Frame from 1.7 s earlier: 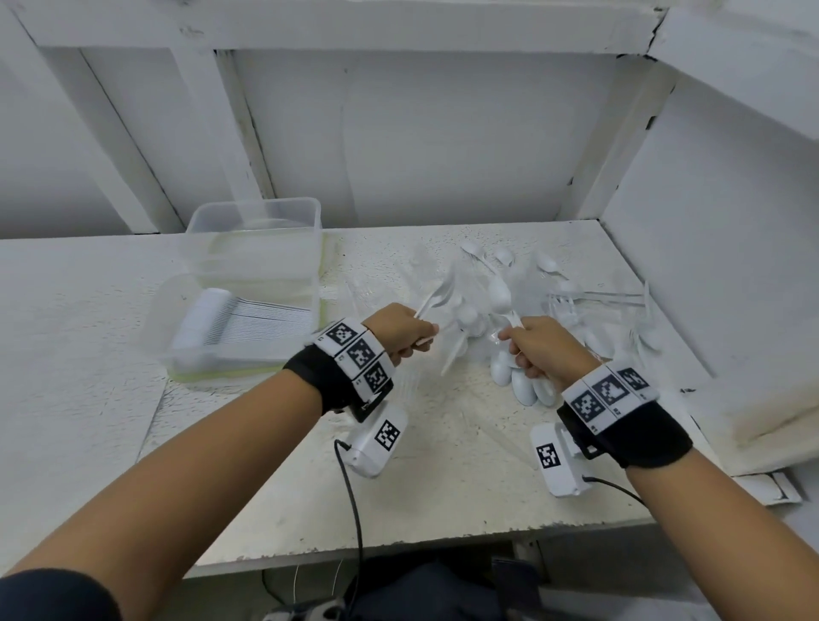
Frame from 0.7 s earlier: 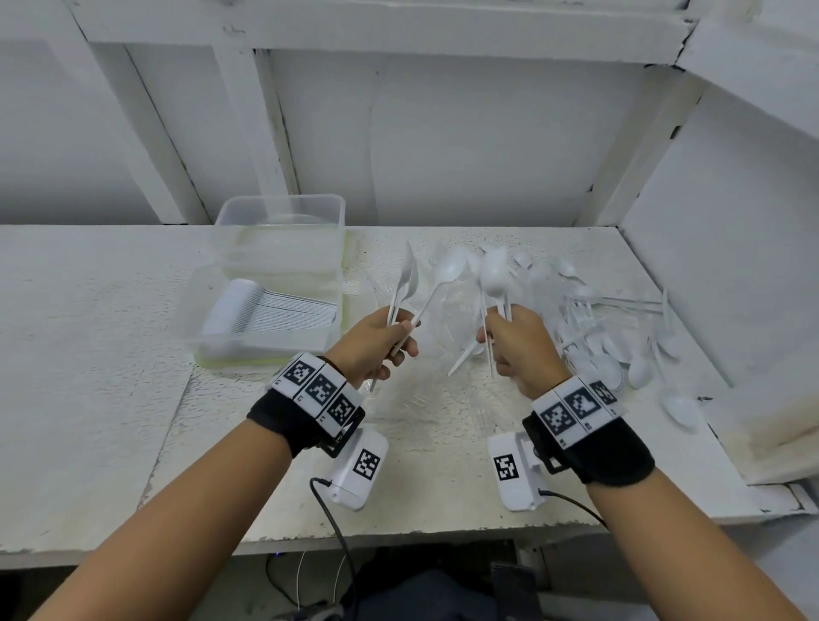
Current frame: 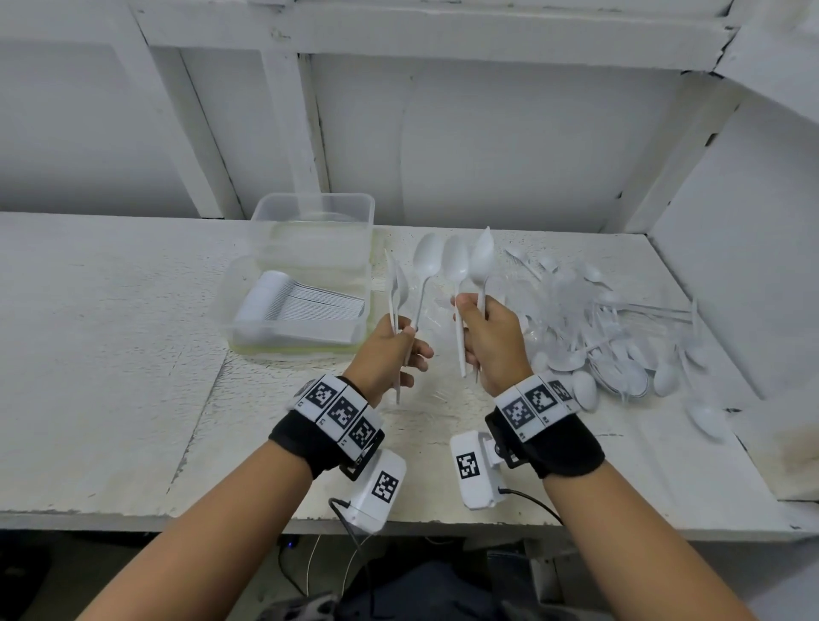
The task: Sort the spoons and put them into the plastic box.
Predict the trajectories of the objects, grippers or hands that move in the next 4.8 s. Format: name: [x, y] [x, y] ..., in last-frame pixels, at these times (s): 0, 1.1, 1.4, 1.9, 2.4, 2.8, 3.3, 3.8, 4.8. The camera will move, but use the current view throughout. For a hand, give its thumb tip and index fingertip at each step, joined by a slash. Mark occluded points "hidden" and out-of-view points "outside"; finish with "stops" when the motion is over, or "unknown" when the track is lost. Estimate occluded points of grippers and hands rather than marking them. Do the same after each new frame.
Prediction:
bunch of white plastic spoons: [401, 307] [401, 312] [413, 309] [420, 347] [424, 342] [411, 328] [418, 330] [417, 329] [399, 316]
few white plastic spoons: [471, 284] [518, 258] [498, 251] [479, 252] [476, 261] [459, 273] [421, 289] [414, 293] hidden
left hand: [409, 322]/[413, 328] [404, 337]/[414, 340] [403, 303]/[420, 342] [422, 331]/[439, 343] [425, 331]/[449, 346] [412, 321]/[426, 327] [421, 320]/[428, 329] [420, 321]/[431, 332] [396, 316]/[411, 322]
right hand: [461, 295]/[450, 303] [479, 277]/[501, 286] [460, 275]/[479, 291] [445, 277]/[453, 287] [440, 294]/[449, 281] [453, 294]/[452, 297] [424, 310]/[417, 320] [417, 315]/[414, 335] [419, 297]/[411, 293]

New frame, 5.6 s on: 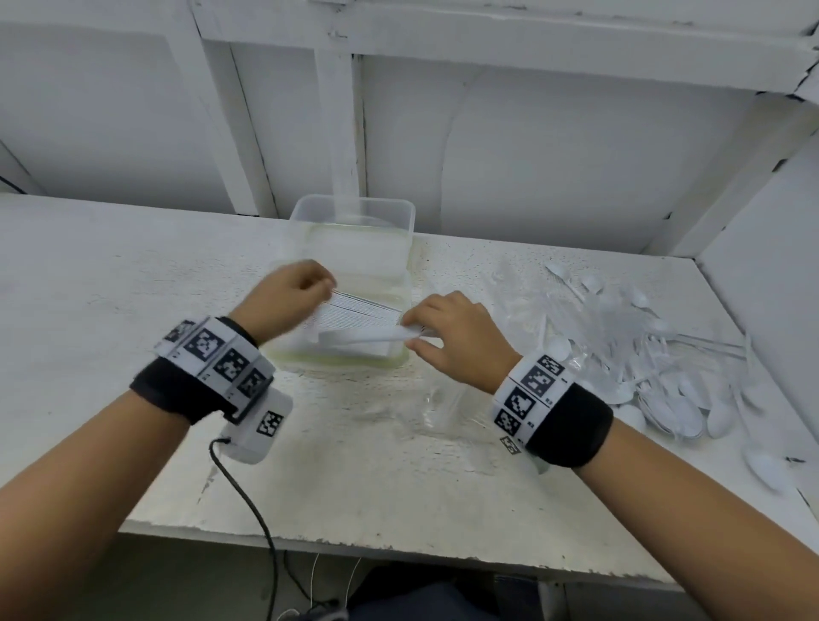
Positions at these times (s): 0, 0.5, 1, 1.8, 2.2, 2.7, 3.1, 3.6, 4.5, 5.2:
bunch of white plastic spoons: [374, 334] [318, 320] [320, 335] stops
stack of white plastic spoons: hidden hidden hidden hidden hidden [522, 353] [456, 322] [501, 313] [628, 391] [513, 266]
few white plastic spoons: hidden hidden hidden hidden hidden [545, 357] [539, 363] [592, 292] [678, 355] [615, 399]
left hand: [330, 282]/[337, 284] [268, 286]/[267, 288] [266, 286]/[268, 289] [481, 308]/[486, 307] [550, 378]/[533, 357] [491, 360]/[499, 355] [440, 333]/[443, 344] [495, 333]/[487, 346] [613, 386]/[601, 389] [504, 278]/[512, 281]
right hand: [403, 336]/[400, 319] [346, 319]/[342, 307] [341, 330]/[339, 326] [555, 343]/[548, 339] [599, 384]/[590, 375] [571, 334]/[561, 335] [545, 350]/[533, 352] [588, 297]/[581, 303] [668, 370]/[683, 394] [635, 427]/[619, 397]

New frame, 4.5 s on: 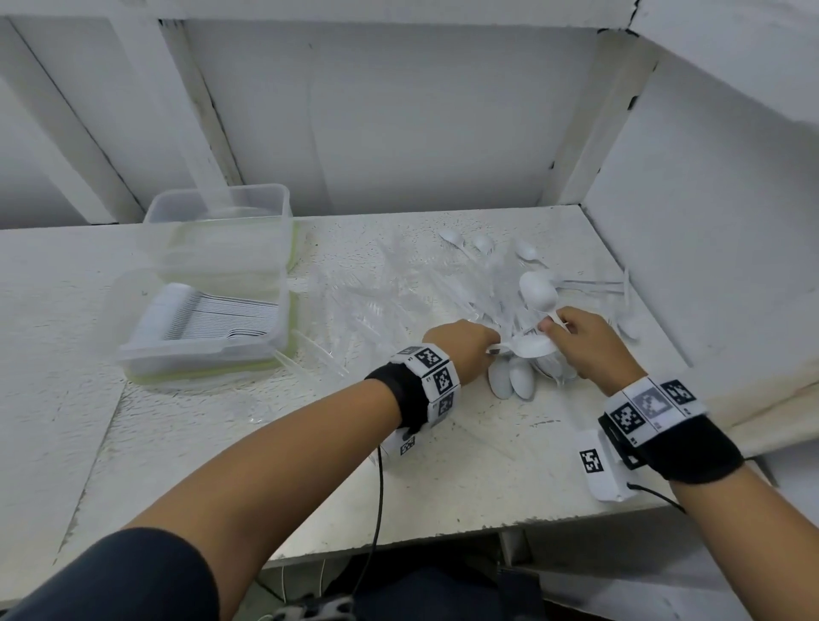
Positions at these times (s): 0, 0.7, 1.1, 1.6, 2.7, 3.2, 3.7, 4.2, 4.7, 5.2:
stack of white plastic spoons: [512, 346] [362, 242] [337, 257] [420, 274] [508, 349] [483, 335] [490, 344] [373, 270] [320, 282] [302, 273]
few white plastic spoons: [546, 303] [500, 356] [486, 366] [557, 274] [551, 306] [539, 310] [532, 320] [485, 366] [479, 338] [464, 258]
left hand: [496, 344]/[490, 348] [357, 255]/[362, 258] [346, 238]/[354, 261] [442, 281]/[440, 287] [507, 380]/[479, 382] [467, 353]/[455, 355] [469, 369]/[458, 371] [361, 294]/[353, 307] [312, 309]/[314, 315] [302, 302]/[296, 298]
right hand: [544, 319]/[557, 340] [521, 379]/[507, 352] [492, 385]/[490, 346] [542, 275]/[529, 297] [537, 318]/[550, 346] [526, 330]/[543, 355] [521, 345]/[538, 365] [483, 392]/[486, 363] [496, 359]/[489, 339] [458, 276]/[464, 278]

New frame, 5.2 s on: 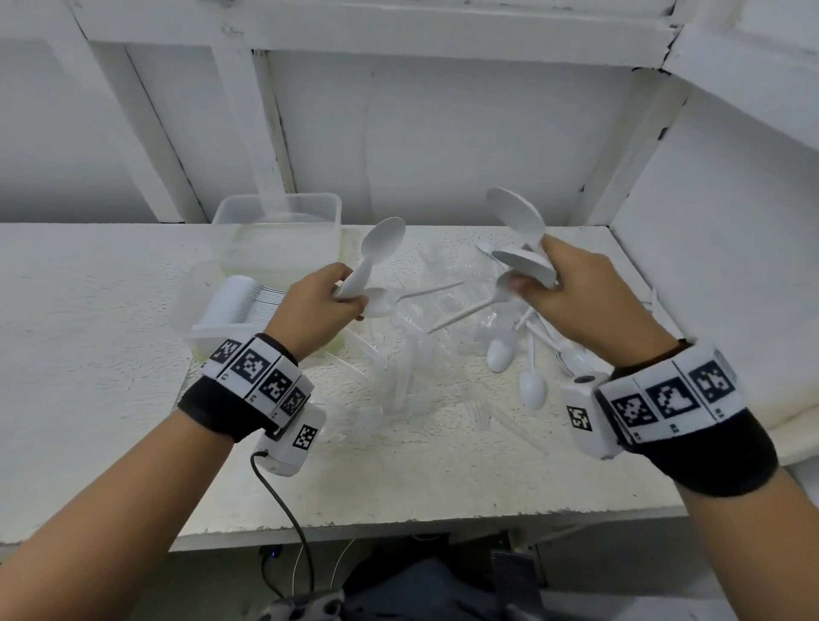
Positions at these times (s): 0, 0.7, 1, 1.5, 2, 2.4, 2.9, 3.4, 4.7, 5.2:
stack of white plastic spoons: [366, 266] [365, 272] [341, 274] [364, 287] [369, 324] [374, 331] [379, 335] [374, 301] [383, 331] [341, 351]
few white plastic spoons: [522, 253] [399, 304] [413, 283] [417, 263] [434, 248] [435, 247] [437, 253] [436, 273] [404, 305] hidden
left hand: [364, 292]/[359, 289] [383, 301]/[383, 303] [322, 251]/[366, 295] [371, 291]/[379, 304] [379, 320]/[399, 326] [379, 302]/[400, 340] [383, 305]/[414, 338] [378, 299]/[392, 311] [391, 327]/[410, 332] [351, 355]/[356, 366]
right hand: [512, 272]/[517, 273] [386, 323]/[392, 316] [397, 304]/[403, 298] [387, 295]/[400, 306] [405, 278]/[416, 284] [399, 276]/[413, 248] [401, 282]/[413, 284] [427, 269]/[426, 279] [393, 274]/[403, 282] [381, 314]/[380, 306]

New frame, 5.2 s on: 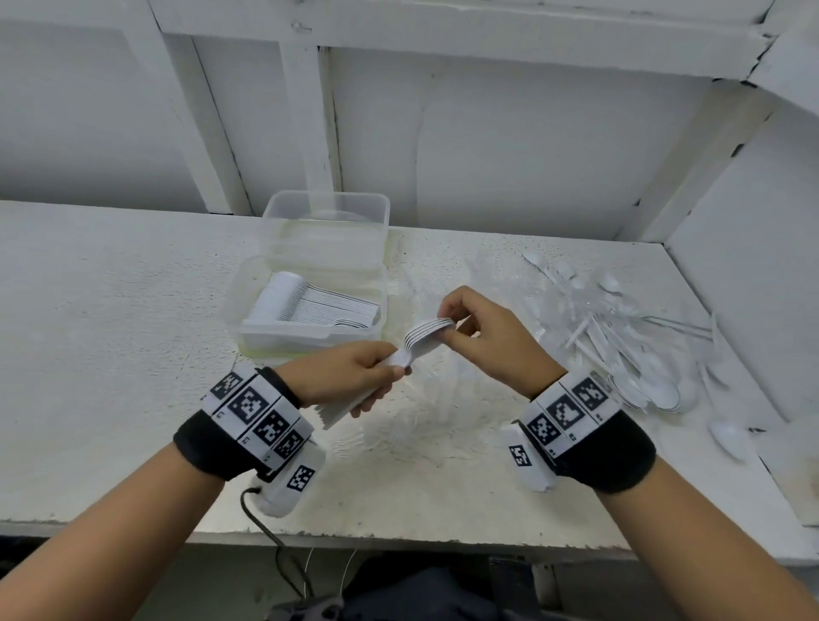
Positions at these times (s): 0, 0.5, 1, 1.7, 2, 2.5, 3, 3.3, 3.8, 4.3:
stack of white plastic spoons: [394, 361] [360, 367] [306, 285] [294, 318] [312, 320] stops
handful of white plastic spoons: hidden hidden hidden hidden hidden hidden hidden hidden [555, 311] [432, 266]
left hand: [403, 365]/[405, 376] [375, 378]/[373, 359] [228, 287]/[233, 284] [231, 299]/[231, 284] [227, 290]/[227, 280] [448, 340]/[453, 329] [539, 410]/[535, 395] [524, 399]/[520, 389] [555, 335]/[560, 346] [434, 283]/[446, 302]
right hand: [436, 325]/[436, 317] [371, 379]/[372, 370] [337, 290]/[337, 282] [322, 309]/[321, 317] [332, 286]/[329, 293] [548, 332]/[532, 332] [566, 378]/[536, 352] [573, 398]/[555, 369] [581, 298]/[562, 302] [585, 385]/[566, 373]

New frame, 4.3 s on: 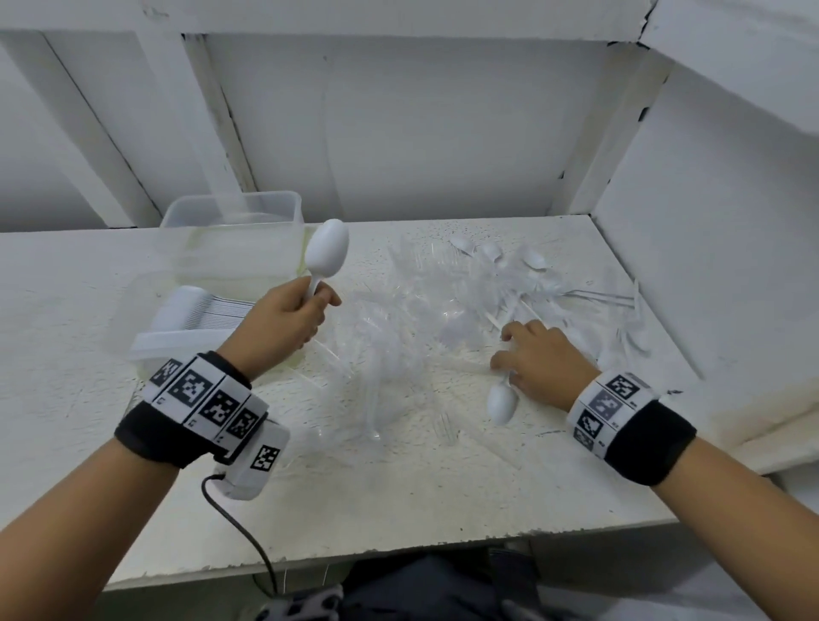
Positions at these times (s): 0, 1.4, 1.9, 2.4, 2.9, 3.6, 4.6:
handful of white plastic spoons: [320, 266] [530, 301] [441, 284] [389, 274] [412, 269] [542, 381] [503, 258]
few white plastic spoons: [504, 391] [592, 275] [524, 276] [485, 292] [516, 325] [587, 330] [541, 349]
left hand: [326, 285]/[340, 303] [505, 324]/[502, 317] [417, 287]/[413, 303] [373, 287]/[373, 309] [412, 282]/[402, 307] [523, 377]/[519, 369] [491, 277]/[491, 281]
right hand: [508, 368]/[492, 358] [587, 298]/[570, 295] [536, 292]/[526, 302] [483, 323]/[498, 331] [534, 336]/[529, 351] [569, 311]/[561, 325] [536, 384]/[543, 390]

